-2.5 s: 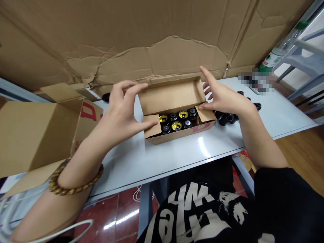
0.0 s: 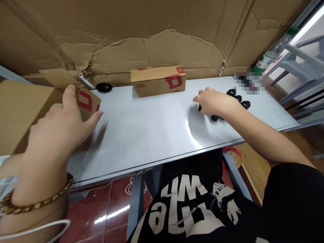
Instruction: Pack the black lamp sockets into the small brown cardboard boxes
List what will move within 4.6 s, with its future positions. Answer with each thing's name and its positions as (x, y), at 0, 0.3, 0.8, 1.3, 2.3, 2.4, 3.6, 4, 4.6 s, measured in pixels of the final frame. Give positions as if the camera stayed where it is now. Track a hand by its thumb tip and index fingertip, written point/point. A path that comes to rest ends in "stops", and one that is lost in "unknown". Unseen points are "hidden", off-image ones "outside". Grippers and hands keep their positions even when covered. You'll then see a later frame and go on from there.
small brown cardboard box: (46, 118) (62, 121) (149, 107) (166, 105) stops
black lamp socket: (201, 107) (196, 102) (161, 93) (166, 89) (162, 95) stops
left hand: (105, 111)/(69, 85) (110, 123)/(100, 117) (167, 129)/(168, 131) (142, 89)/(144, 90) (144, 94)/(137, 91) (145, 93)/(144, 99) (148, 92)/(148, 104) stops
right hand: (201, 108)/(198, 106) (197, 104)/(194, 105) (166, 101)/(154, 94) (162, 99)/(162, 90) (157, 106)/(159, 94) (158, 104)/(159, 95) (161, 105)/(160, 96) (161, 109)/(157, 97) (160, 106)/(159, 101)

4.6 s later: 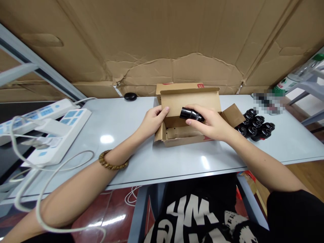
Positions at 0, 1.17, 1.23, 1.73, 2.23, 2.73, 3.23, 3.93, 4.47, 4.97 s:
black lamp socket: (192, 115) (189, 117) (189, 118) (186, 122) (176, 127) (171, 125) (168, 122) (167, 126) (169, 128) (169, 128)
right hand: (184, 121)/(181, 115) (185, 126)/(180, 115) (186, 126)/(181, 116) (183, 127)/(178, 119) (180, 134)/(176, 126) (175, 130)/(168, 123) (177, 130)/(164, 120) (175, 127)/(162, 115) (176, 126)/(173, 121) unknown

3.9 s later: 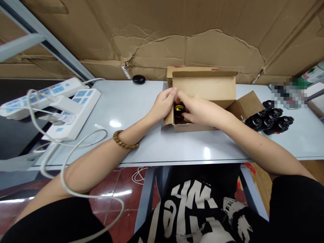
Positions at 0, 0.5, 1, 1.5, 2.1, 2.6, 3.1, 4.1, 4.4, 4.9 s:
black lamp socket: hidden hidden hidden (258, 108) (209, 86) (197, 100) (200, 97) (201, 99) (203, 95) (201, 101)
left hand: (180, 86)/(173, 100) (183, 103)/(183, 94) (180, 106)/(182, 89) (179, 104)/(181, 90) (183, 104)/(184, 90) (188, 97)/(183, 88) (183, 95)/(180, 85) (186, 98)/(183, 89) (185, 102)/(183, 88) (184, 100)/(183, 88)
right hand: (185, 114)/(173, 101) (187, 112)/(185, 107) unknown

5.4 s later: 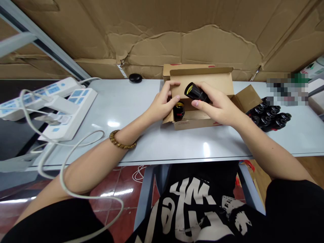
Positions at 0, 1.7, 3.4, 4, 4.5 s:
black lamp socket: (197, 95) (197, 99) (181, 116) stops
black lamp socket: hidden hidden (269, 101) (269, 101) (260, 88)
right hand: (189, 104)/(186, 93) (188, 107)/(184, 95) (183, 116)/(182, 119) unknown

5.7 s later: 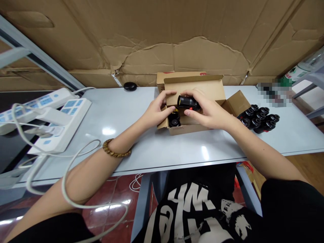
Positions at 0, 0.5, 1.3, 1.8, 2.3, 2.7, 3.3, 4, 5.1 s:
black lamp socket: (188, 103) (188, 105) (191, 97) (189, 104) (191, 102) (190, 102) (193, 103) stops
left hand: (177, 108)/(176, 94) (178, 107)/(176, 94) (174, 104)/(175, 94) (174, 105)/(174, 93) (171, 102)/(171, 91) stops
right hand: (184, 112)/(178, 99) (183, 115)/(179, 103) (187, 107)/(181, 91) (185, 113)/(181, 100) (186, 112)/(182, 98) (185, 112)/(181, 99) (189, 110)/(183, 100) (186, 112)/(184, 99) (187, 112)/(185, 104)

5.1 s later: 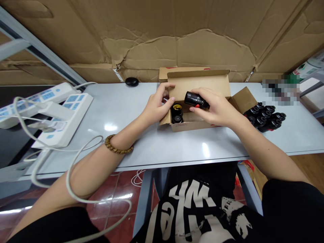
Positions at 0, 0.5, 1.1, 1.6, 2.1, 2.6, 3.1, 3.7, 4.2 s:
black lamp socket: (196, 101) (197, 99) (198, 98) (198, 97) (198, 100) (190, 112) (185, 110) stops
black lamp socket: hidden hidden hidden hidden hidden (258, 107) (258, 107) (258, 107) (255, 90)
right hand: (190, 109)/(188, 101) (190, 107)/(188, 100) (193, 106)/(188, 96) (191, 106)/(187, 97) (192, 110)/(190, 95) (194, 117)/(184, 110) (191, 113)/(186, 106) (254, 92)/(255, 93) (258, 82)/(249, 85)

